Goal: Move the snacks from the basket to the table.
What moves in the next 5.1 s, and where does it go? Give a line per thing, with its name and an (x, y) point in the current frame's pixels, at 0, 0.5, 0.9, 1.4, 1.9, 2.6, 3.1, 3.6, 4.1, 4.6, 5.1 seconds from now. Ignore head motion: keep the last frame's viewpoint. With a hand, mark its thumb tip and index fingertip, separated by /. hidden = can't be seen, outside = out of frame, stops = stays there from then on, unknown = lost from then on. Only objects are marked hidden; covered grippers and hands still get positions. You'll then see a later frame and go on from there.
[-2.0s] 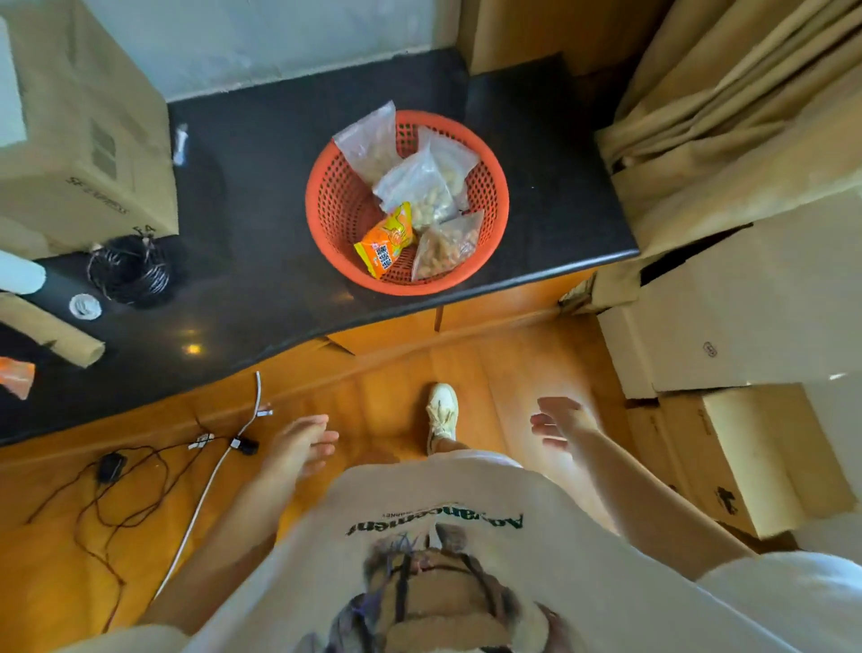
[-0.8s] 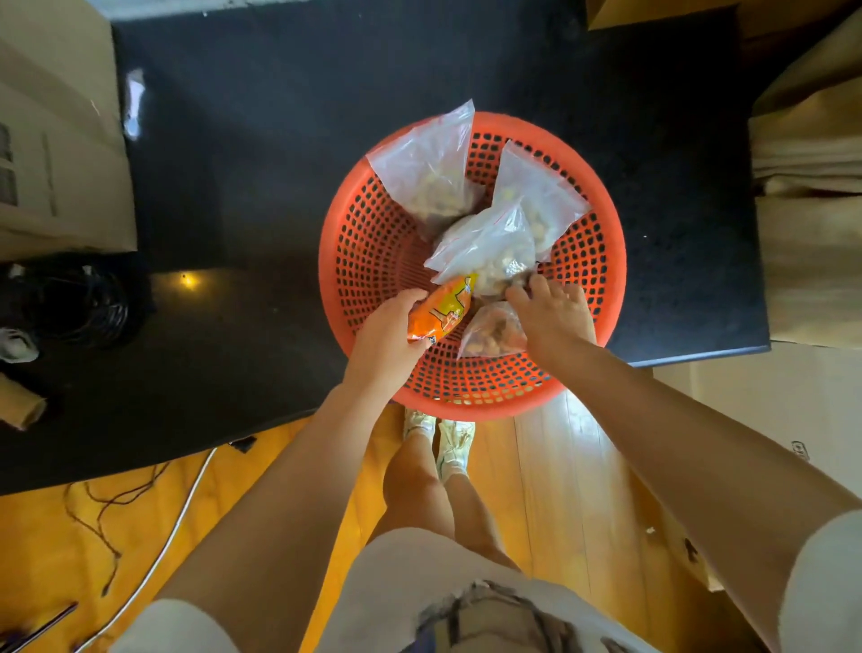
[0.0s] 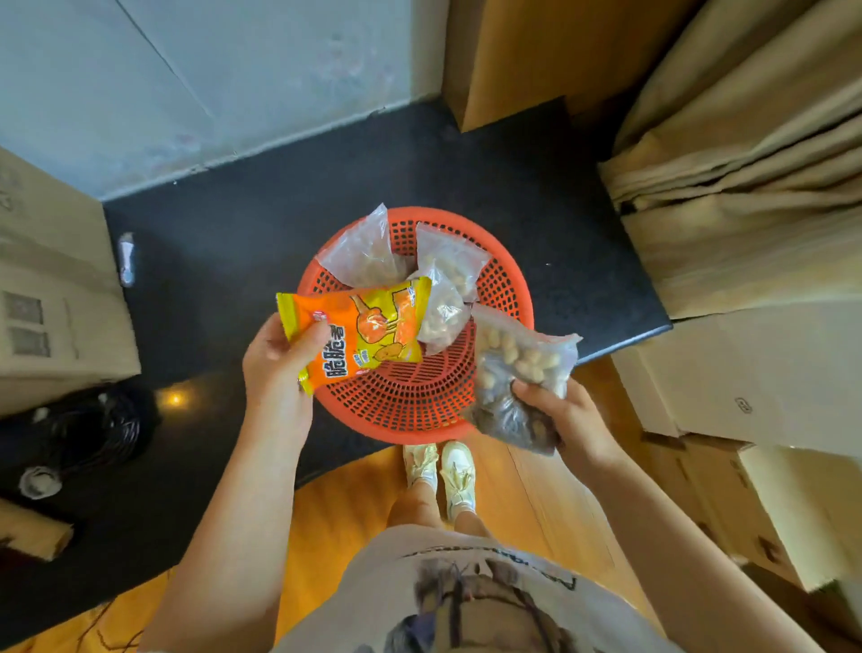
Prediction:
orange and yellow snack packet: (357, 331) (576, 456) outside outside outside outside hidden hidden hidden outside outside
clear zip bag of nuts and seeds: (520, 378) (691, 599) outside outside outside hidden hidden hidden hidden hidden outside
left hand: (337, 321)/(326, 308) (560, 438)/(573, 415) unknown
right hand: (510, 389)/(502, 378) (707, 602)/(709, 574) outside outside outside unknown

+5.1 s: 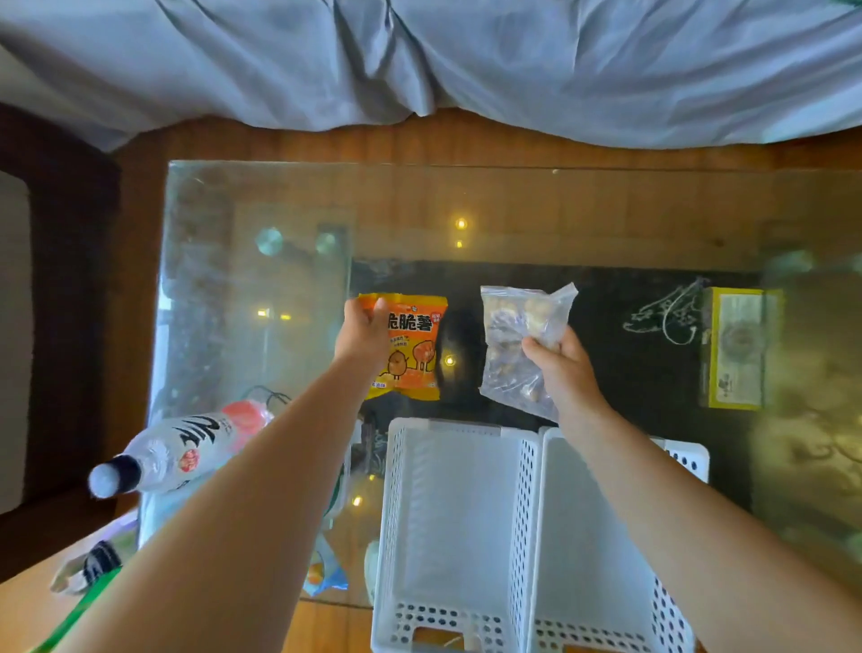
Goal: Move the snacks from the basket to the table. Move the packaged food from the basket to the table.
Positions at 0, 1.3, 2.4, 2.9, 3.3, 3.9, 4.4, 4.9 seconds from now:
orange and yellow snack packet: (405, 346) (290, 459) hidden hidden hidden hidden hidden hidden
clear zip bag of nuts and seeds: (523, 346) (428, 500) hidden hidden hidden hidden hidden hidden
left hand: (375, 296)/(371, 304) outside outside outside outside outside outside outside
right hand: (524, 335)/(528, 314) (340, 620)/(321, 593) outside outside outside outside outside outside

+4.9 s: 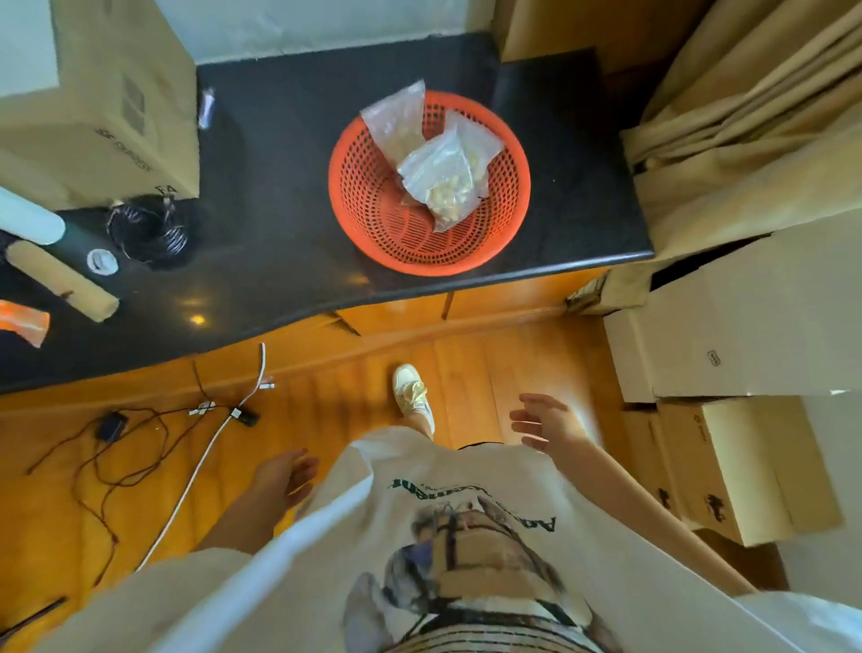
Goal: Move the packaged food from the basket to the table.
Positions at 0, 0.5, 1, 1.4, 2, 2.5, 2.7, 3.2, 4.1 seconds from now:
clear zip bag of nuts and seeds: (442, 182) (442, 182) (441, 188) (437, 181) (380, 173) (377, 132) (407, 93) (474, 74) outside
clear zip bag of nuts and seeds: (474, 145) (474, 145) (474, 145) (474, 145) (467, 144) (503, 124) (536, 107) (618, 166) outside
left hand: (305, 449)/(315, 450) (415, 238)/(423, 236) (459, 203)/(435, 204) (452, 195)/(439, 180) (396, 179)/(379, 163) (396, 115)/(389, 148) (441, 115)/(431, 111) (485, 51)/(491, 55) outside
right hand: (524, 405)/(516, 398) (540, 257)/(531, 252) (474, 169)/(477, 148) (475, 179)/(479, 156) (449, 171)/(481, 161) (492, 151)/(501, 133) (523, 136)/(535, 110) (609, 166)/(627, 169) outside

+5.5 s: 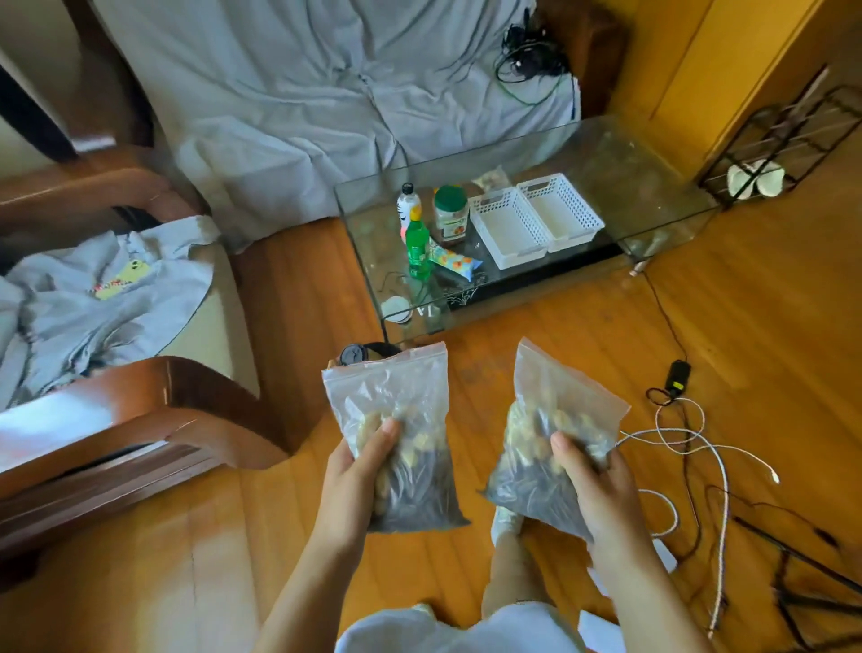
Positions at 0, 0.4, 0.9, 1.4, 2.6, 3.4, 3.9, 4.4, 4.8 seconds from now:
clear zip bag of nuts and seeds: (397, 439) (551, 229) (606, 140) (633, 61) (528, 152) (526, 175) (530, 167) stops
clear zip bag of nuts and seeds: (555, 439) (661, 240) (696, 155) (718, 57) (562, 151) (559, 168) stops
left hand: (396, 426)/(412, 418) (555, 217)/(554, 227) (605, 132)/(607, 136) (636, 45)/(624, 68) (526, 152)/(526, 156) (525, 170)/(515, 183) (546, 153)/(545, 155) (558, 178)/(559, 174) (612, 248)/(610, 245)
right hand: (554, 443)/(558, 420) (660, 241)/(660, 231) (695, 153)/(697, 147) (721, 56)/(721, 54) (556, 149)/(558, 151) (559, 164)/(563, 167) (585, 136)/(581, 141) (608, 156)/(606, 158) (577, 187)/(581, 184)

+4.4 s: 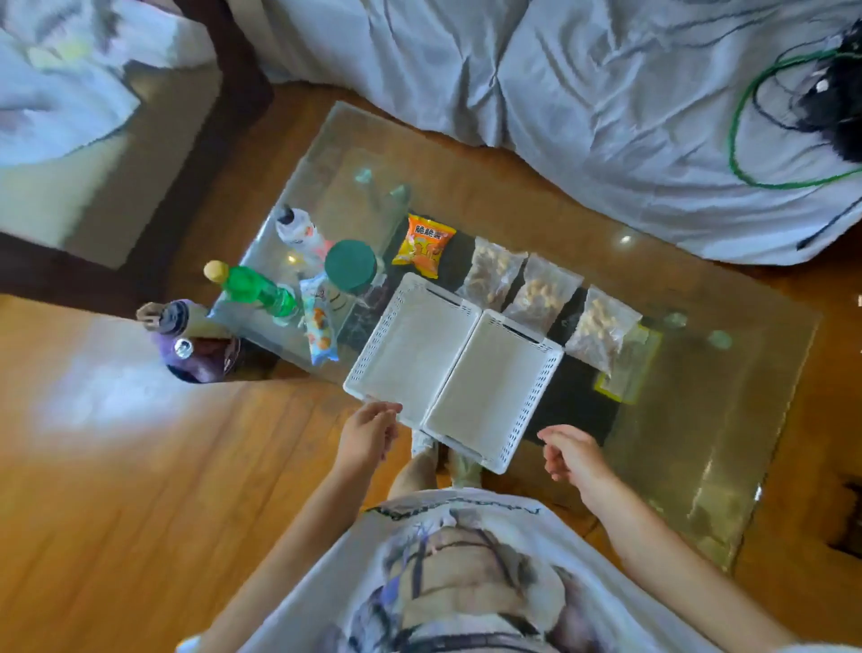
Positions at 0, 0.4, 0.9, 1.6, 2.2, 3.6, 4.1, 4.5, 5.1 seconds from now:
left hand: (387, 417)/(401, 411) (269, 601)/(277, 592) outside outside outside outside outside outside outside
right hand: (543, 440)/(537, 440) (430, 440)/(428, 447) (146, 557)/(150, 562) outside outside outside outside outside outside

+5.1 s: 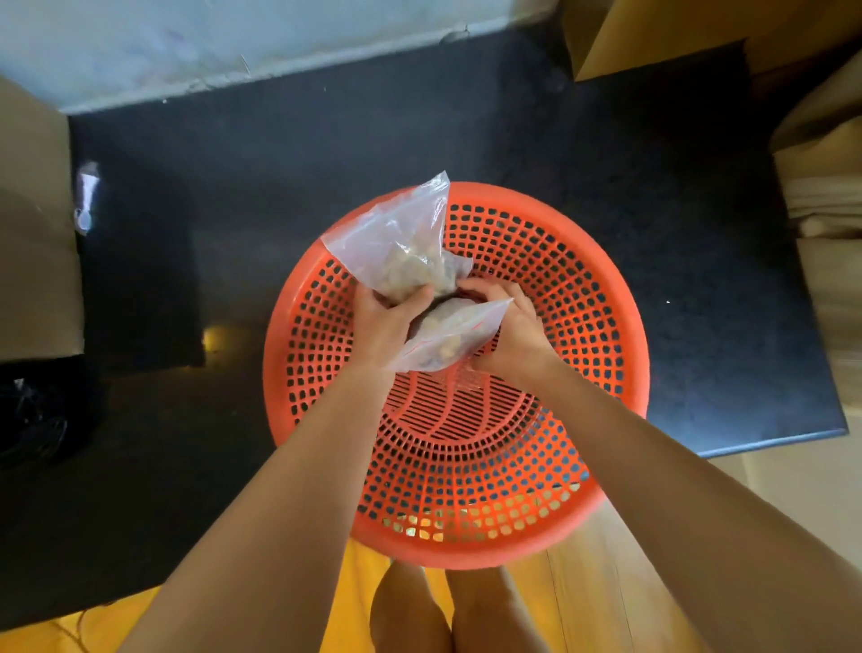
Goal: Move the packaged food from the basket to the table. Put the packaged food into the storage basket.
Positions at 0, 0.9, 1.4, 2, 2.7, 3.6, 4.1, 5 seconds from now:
clear zip bag of nuts and seeds: (400, 246) (368, 325) hidden hidden hidden hidden hidden hidden
clear zip bag of nuts and seeds: (451, 335) (549, 372) hidden hidden hidden hidden hidden hidden
left hand: (430, 294)/(402, 274) (396, 350)/(383, 310) outside unknown
right hand: (467, 363)/(458, 284) (508, 412)/(514, 368) outside unknown

